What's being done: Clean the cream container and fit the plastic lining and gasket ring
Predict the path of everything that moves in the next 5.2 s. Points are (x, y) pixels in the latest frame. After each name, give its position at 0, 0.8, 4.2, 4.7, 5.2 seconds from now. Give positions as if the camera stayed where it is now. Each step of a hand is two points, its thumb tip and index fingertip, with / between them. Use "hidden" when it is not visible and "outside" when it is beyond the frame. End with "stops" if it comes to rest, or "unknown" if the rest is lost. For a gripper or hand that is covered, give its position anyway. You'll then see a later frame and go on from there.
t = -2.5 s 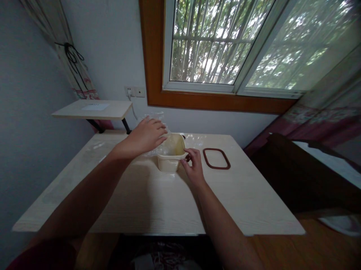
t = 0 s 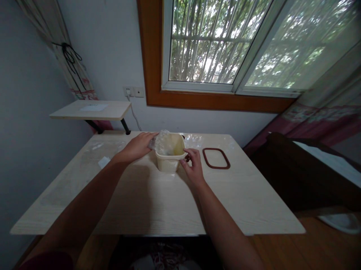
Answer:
clear plastic bag with white tissues: (161, 143) (159, 143) hidden (162, 168) (163, 167)
cream plastic container: (170, 154) (170, 154) (199, 144) stops
left hand: (152, 146)/(159, 134) (140, 144)/(146, 144) unknown
right hand: (181, 160)/(183, 150) (182, 160)/(183, 150) (206, 156)/(213, 150) (164, 172)/(179, 147) (177, 163)/(176, 157)

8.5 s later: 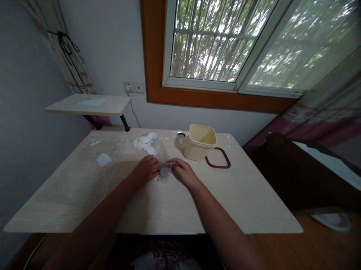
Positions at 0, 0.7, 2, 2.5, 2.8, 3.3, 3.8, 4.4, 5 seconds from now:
clear plastic bag with white tissues: (152, 149) (152, 150) (156, 156) (151, 155) (146, 153) stops
left hand: (159, 173)/(162, 167) (154, 166)/(157, 166) (164, 172)/(168, 155) (155, 164)/(160, 156) (149, 160)/(153, 156) (150, 161)/(153, 152) (168, 167)/(170, 160) (158, 165)/(159, 165) (165, 169)/(164, 169)
right hand: (173, 168)/(168, 162) (166, 170)/(164, 164) (167, 167)/(166, 168) (178, 158)/(175, 165) (177, 158)/(174, 161) (179, 157)/(177, 159) (179, 160)/(173, 164) (177, 158)/(175, 153) (166, 165)/(164, 168)

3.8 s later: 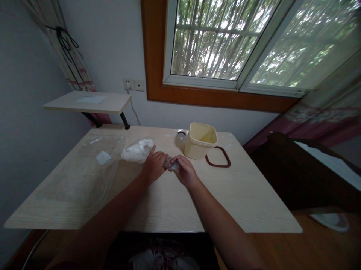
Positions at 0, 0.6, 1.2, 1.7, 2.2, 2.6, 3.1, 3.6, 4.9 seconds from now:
left hand: (167, 166)/(169, 159) (158, 163)/(158, 163) (165, 168)/(163, 168) (169, 166)/(164, 166) (166, 162)/(167, 164) (164, 161)/(163, 164) (164, 162)/(162, 167) (167, 164)/(166, 166) (167, 165)/(166, 169)
right hand: (178, 159)/(173, 163) (177, 157)/(175, 152) (165, 164)/(163, 166) (173, 157)/(173, 160) (175, 157)/(175, 157) (176, 155)/(175, 153) (165, 162)/(164, 161) (170, 157)/(169, 160) (181, 154)/(181, 164)

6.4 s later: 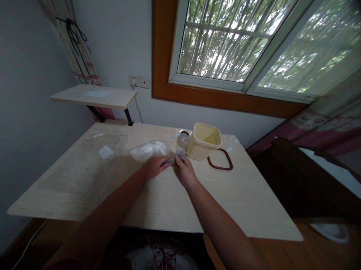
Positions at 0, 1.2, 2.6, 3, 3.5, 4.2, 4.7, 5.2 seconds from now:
clear plastic bag with white tissues: (151, 151) (150, 150) (152, 151) (154, 150) (163, 152) (167, 151) stops
left hand: (171, 165)/(168, 165) (166, 158)/(164, 162) (168, 165)/(170, 163) (166, 162)/(168, 162) (166, 166)/(171, 166) (169, 171)/(172, 161) (166, 165)/(169, 164) (163, 158)/(164, 160)

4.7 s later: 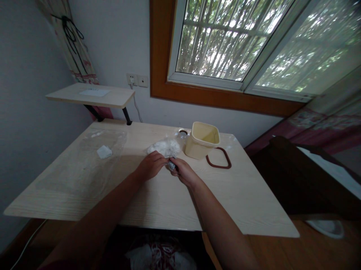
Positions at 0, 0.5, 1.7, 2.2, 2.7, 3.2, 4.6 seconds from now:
left hand: (165, 164)/(168, 163) (161, 157)/(162, 159) (166, 163)/(167, 159) (166, 165)/(170, 158) (160, 161)/(166, 160) (161, 157)/(163, 162) (165, 164)/(166, 158)

